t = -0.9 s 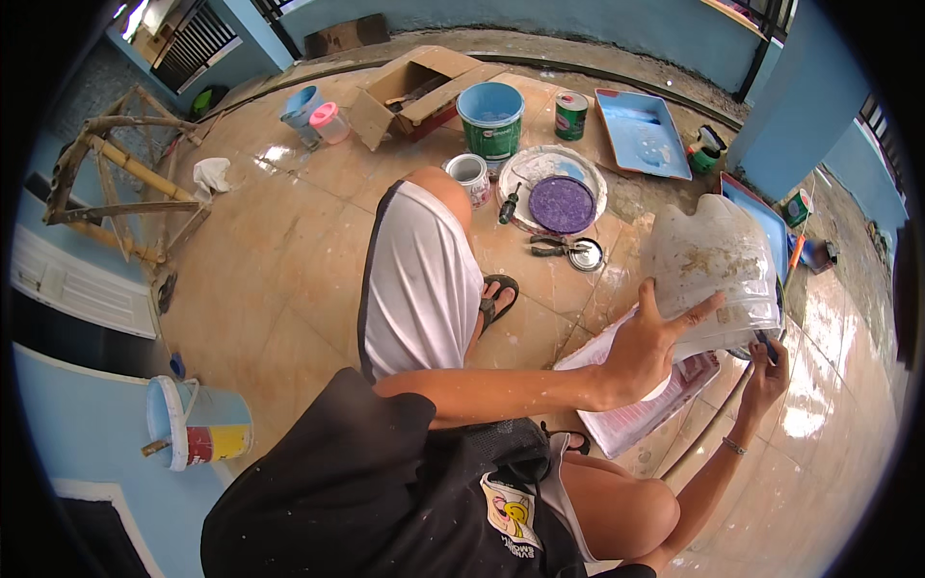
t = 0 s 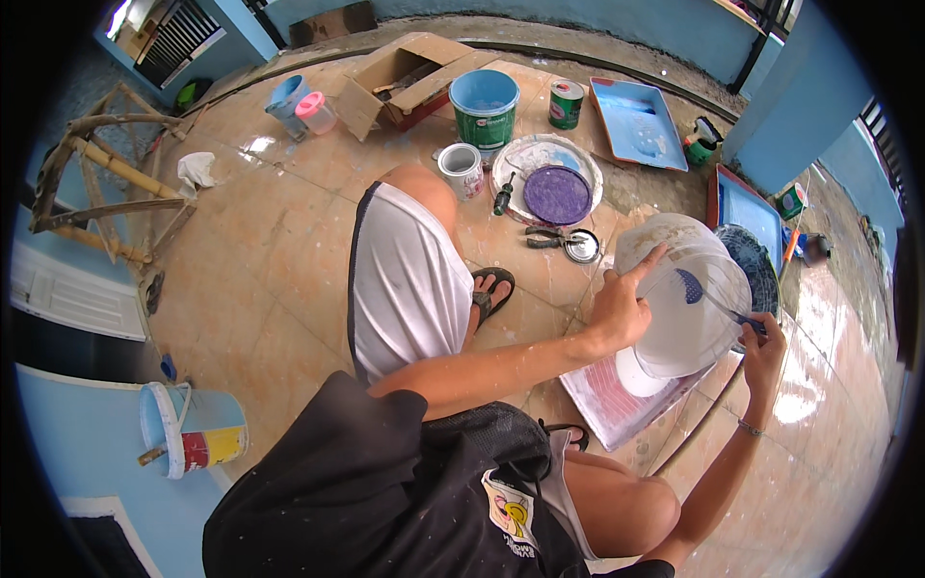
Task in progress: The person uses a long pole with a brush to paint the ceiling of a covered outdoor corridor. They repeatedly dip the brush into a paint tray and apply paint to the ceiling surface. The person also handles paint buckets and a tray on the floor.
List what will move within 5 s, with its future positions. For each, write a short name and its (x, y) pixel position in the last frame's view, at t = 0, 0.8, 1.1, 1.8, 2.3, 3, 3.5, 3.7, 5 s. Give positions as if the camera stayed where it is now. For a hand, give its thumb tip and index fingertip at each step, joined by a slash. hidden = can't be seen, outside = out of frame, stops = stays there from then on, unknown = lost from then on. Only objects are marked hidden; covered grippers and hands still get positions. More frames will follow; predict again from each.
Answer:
translucent white paint bucket: (679, 296) (635, 260) (641, 212) (653, 213) stops
blue plastic ladle: (717, 302) (675, 277) (685, 229) (675, 225) stops
clear pitcher with pink lid: (315, 113) (315, 113) (315, 113) (315, 113) (315, 113) (321, 113) (338, 129) (365, 136) (521, 480)
small clear glass: (296, 129) (296, 129) (296, 129) (296, 129) (296, 129) (295, 132) (296, 138) (303, 118) (616, 341)
left hand: (633, 304)/(657, 244) (583, 272)/(586, 231) (595, 230)/(595, 202) (635, 234)/(619, 229) (334, 153)/(329, 161) (312, 139)/(299, 137) (318, 154)/(314, 139) (325, 144)/(327, 119) (595, 355)/(620, 328)
right hand: (747, 327)/(749, 320) (735, 316)/(747, 300) (730, 373)/(739, 359) (703, 432)/(696, 422) (407, 123)/(412, 132) (328, 111)/(338, 126) (363, 125)/(369, 143) (396, 137)/(407, 157) (512, 528)/(492, 519)

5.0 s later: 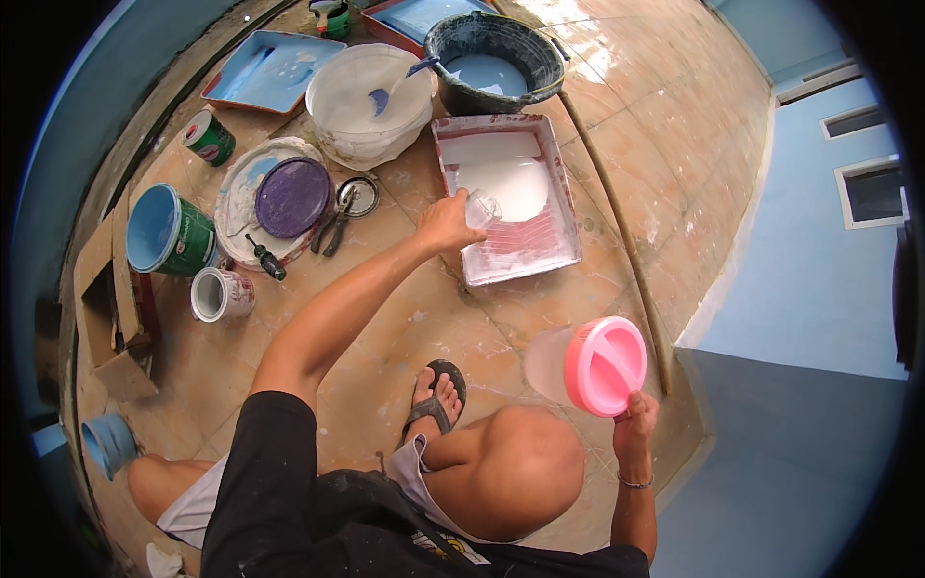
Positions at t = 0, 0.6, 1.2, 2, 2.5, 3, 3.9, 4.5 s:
clear pitcher with pink lid: (588, 366) (591, 292) (587, 246) (590, 242) (593, 243) (506, 261) (353, 294) (103, 352)
small clear glass: (480, 211) (464, 232) (463, 244) (450, 256) (439, 262) (409, 277) (320, 308) (122, 368)
left hand: (480, 237)/(463, 198) (477, 257)/(456, 213) (475, 274)/(452, 228) (468, 285)/(440, 236) (461, 289)/(430, 237) (430, 296)/(402, 249) (354, 324)/(320, 265) (165, 388)/(130, 315)
right hand: (637, 390)/(618, 404) (639, 302)/(614, 319) (622, 235)/(617, 264) (634, 236)/(619, 257) (641, 251)/(619, 270) (562, 254)/(557, 264) (406, 267)/(494, 260) (113, 296)/(174, 262)

